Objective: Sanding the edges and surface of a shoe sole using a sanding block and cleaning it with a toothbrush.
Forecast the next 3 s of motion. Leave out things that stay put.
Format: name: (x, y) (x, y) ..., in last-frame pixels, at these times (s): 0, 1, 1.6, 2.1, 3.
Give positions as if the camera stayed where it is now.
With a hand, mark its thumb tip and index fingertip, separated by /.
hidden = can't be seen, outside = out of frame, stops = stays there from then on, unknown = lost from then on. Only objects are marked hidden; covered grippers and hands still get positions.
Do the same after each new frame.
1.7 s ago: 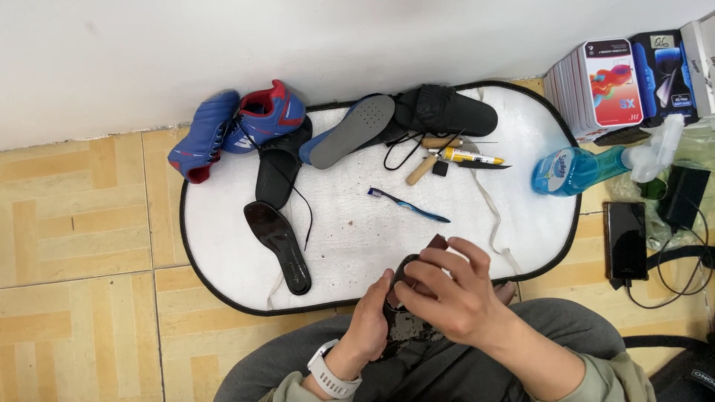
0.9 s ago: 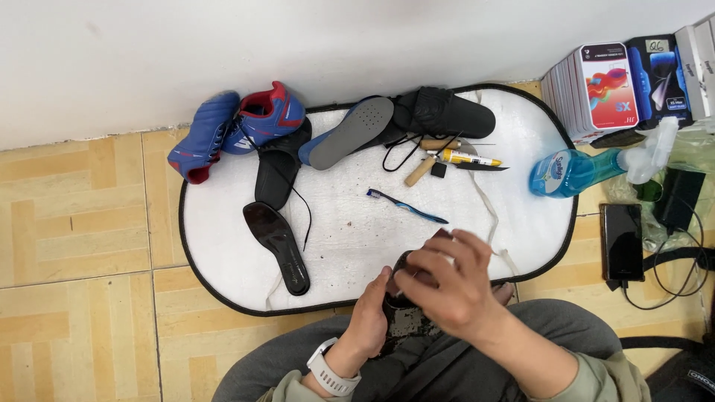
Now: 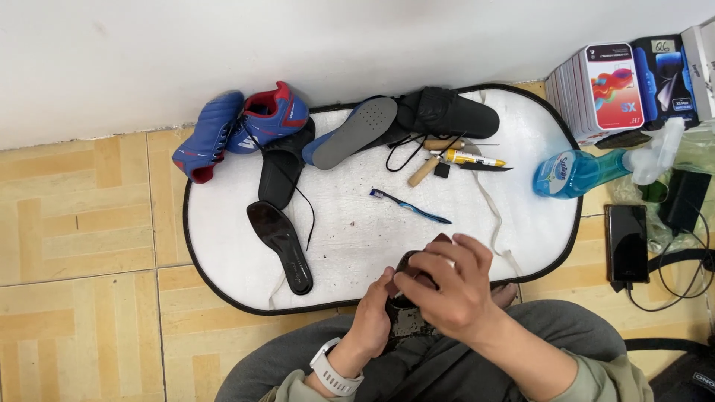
worn black slide sandal: (406, 313) (407, 304) (398, 301) (403, 298) (406, 303)
reddish-brown sanding block: (436, 247) (406, 256) (396, 259) (418, 239) (418, 255)
left hand: (391, 300)/(389, 273) (377, 275)/(418, 258) (368, 267)/(405, 248) (367, 267)/(406, 250) (375, 272)/(420, 255)
right hand: (414, 263)/(403, 279) (429, 241)/(409, 248) (407, 249)/(391, 255) (434, 233)/(410, 239) (438, 244)/(418, 249)

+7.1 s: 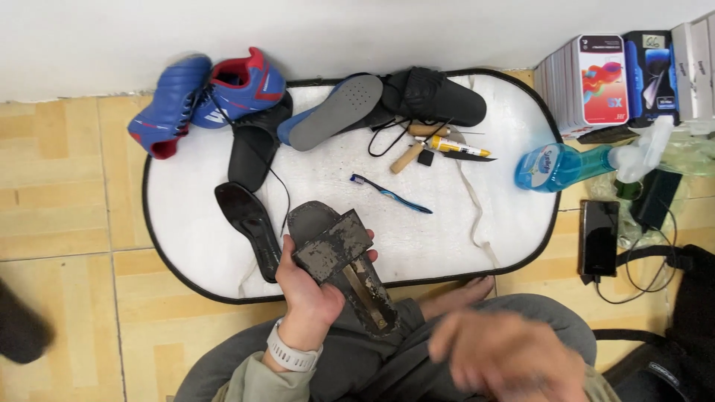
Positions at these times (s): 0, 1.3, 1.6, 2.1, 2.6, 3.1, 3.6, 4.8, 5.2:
worn black slide sandal: (343, 264) (345, 232) (345, 231) (339, 237) (354, 250) (361, 252) (365, 257) (360, 254) (357, 254)
reddish-brown sanding block: hidden hidden (380, 276) (387, 299) (384, 288) (381, 274) stops
left hand: (287, 236)/(338, 218) (331, 235)/(294, 206) (332, 242)/(299, 207) (322, 238)/(375, 232) (338, 251)/(377, 252) (339, 247)/(370, 253) (344, 247)/(368, 258) (340, 246)/(366, 253) (336, 245)/(363, 250)
right hand: (510, 393)/(486, 383) (378, 287)/(383, 292) (383, 280)/(386, 282) (370, 290)/(367, 299) (398, 278)/(383, 270) (379, 313)/(380, 324) (386, 292)/(382, 326) (384, 301)/(379, 324) (382, 290)/(379, 315)

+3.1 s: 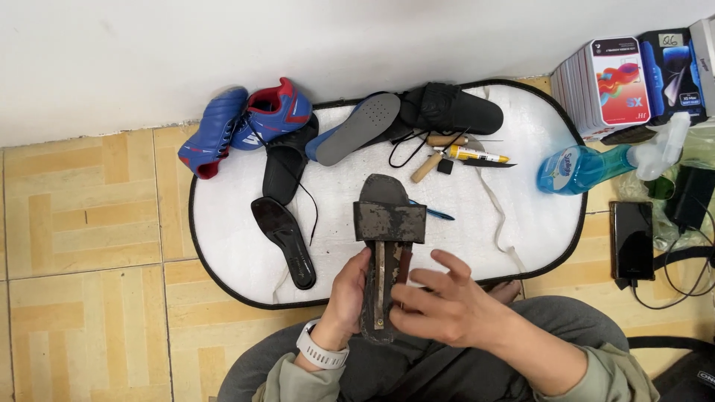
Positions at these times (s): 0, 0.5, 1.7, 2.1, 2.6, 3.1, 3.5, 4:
reddish-brown sanding block: (403, 270) (403, 271) (403, 270) (404, 267) (410, 269) (412, 244) (414, 274) (438, 242)
right hand: (403, 304)/(404, 316) (409, 288)/(406, 318) (407, 296)/(404, 317) (405, 286)/(404, 309) (410, 289)/(403, 310) (425, 254)/(409, 281) (409, 299)/(403, 312) (433, 243)/(425, 259)

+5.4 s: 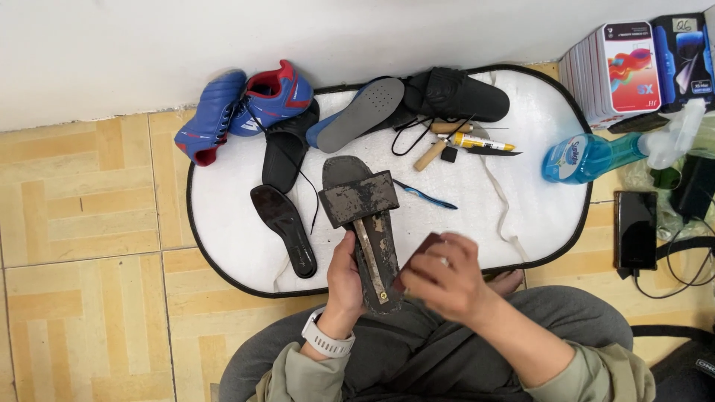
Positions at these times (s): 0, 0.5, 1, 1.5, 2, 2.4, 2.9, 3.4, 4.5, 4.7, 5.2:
worn black slide sandal: (366, 232) (384, 244) (390, 249) (383, 243) (380, 239) (373, 236) (370, 233) (367, 233) (373, 240) stops
reddish-brown sanding block: (418, 259) (422, 268) (434, 241) (432, 243) (421, 267) (430, 238) (413, 264) (420, 253) (425, 234) (417, 251) (413, 281)
left hand: (353, 235)/(375, 231) (366, 234)/(381, 241) (371, 236)/(394, 256) (373, 235)/(394, 247) (359, 238)/(379, 233) (358, 240)/(368, 227) (353, 239)/(353, 226) (351, 241)/(349, 228) (358, 236)/(390, 246) (365, 237)/(391, 251) (363, 238)/(382, 247)
right hand: (407, 281)/(402, 282) (403, 292)/(410, 283) (417, 253)/(418, 259) (411, 261)/(411, 265) (404, 303)/(407, 301) (416, 260)/(413, 257) (395, 298)/(397, 297) (406, 285)/(405, 281) (428, 235)/(417, 242) (419, 259)/(407, 265) (409, 294)/(401, 308)

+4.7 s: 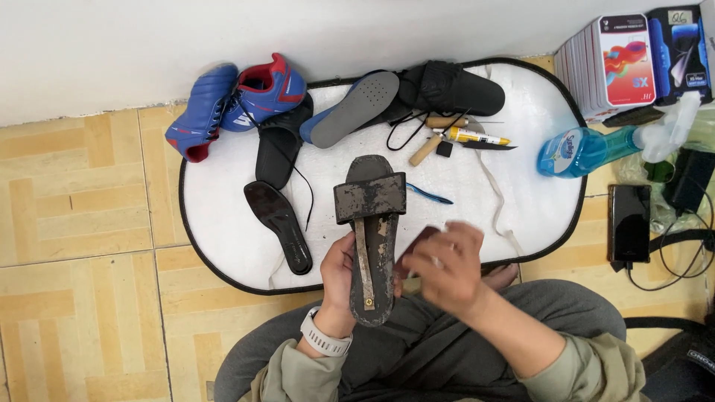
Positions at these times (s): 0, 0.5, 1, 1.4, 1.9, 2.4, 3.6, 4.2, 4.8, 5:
worn black slide sandal: (372, 238) (375, 239) (377, 240) (380, 239) (378, 235) (370, 233) (306, 222) (323, 215) (345, 222) (349, 223)
reddish-brown sanding block: (416, 249) (411, 280) (425, 247) (419, 257) (406, 269) (403, 278) (408, 225) stops
blue and white toothbrush: (416, 190) (416, 190) (416, 190) (416, 190) (416, 190) (416, 190) (408, 182) (399, 241) (418, 245) (417, 238)
left hand: (363, 235)/(388, 249) (361, 236)/(380, 245) (361, 237)/(387, 250) (367, 234)/(395, 243) (357, 238)/(382, 227) (348, 241)/(362, 229) (310, 260)/(308, 241) (320, 247)/(323, 230) (333, 237)/(331, 220) (336, 232)/(342, 213)
right hand: (417, 257)/(405, 263) (407, 293)/(399, 307) (427, 258)/(413, 265) (420, 247)/(414, 253) (411, 256)/(410, 267) (405, 269)/(404, 280) (417, 201)/(425, 199) (427, 239)/(429, 237) (439, 239)/(440, 239) (439, 233)/(440, 233)

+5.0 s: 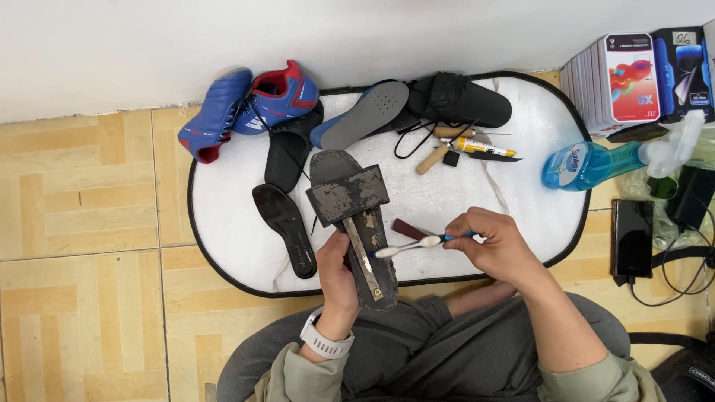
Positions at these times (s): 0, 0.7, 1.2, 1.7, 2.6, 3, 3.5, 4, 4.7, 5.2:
worn black slide sandal: (355, 228) (357, 228) (370, 233) (365, 231) (363, 228) (356, 227) (351, 227) (341, 226) (354, 227) (344, 230)
blue and white toothbrush: (426, 242) (432, 253) (436, 237) (443, 268) (417, 246) (388, 273) (400, 266) (410, 248) (422, 228) (455, 195)
left hand: (343, 235)/(348, 218) (344, 239)/(346, 221) (355, 246)/(368, 231) (352, 242)/(356, 224) (350, 260)/(367, 263) (361, 268)/(359, 254) (350, 259)/(365, 259) (344, 264)/(350, 253) (345, 250)/(353, 237) (336, 243)/(331, 229)
right hand: (445, 239)/(447, 239) (446, 251)/(450, 248) (455, 239)/(457, 236) (459, 266)/(461, 262) (403, 258)/(399, 264) (419, 267)/(414, 266) (414, 269)/(413, 265) (393, 259)/(402, 270) (410, 253)/(405, 261) (448, 217)/(435, 235)

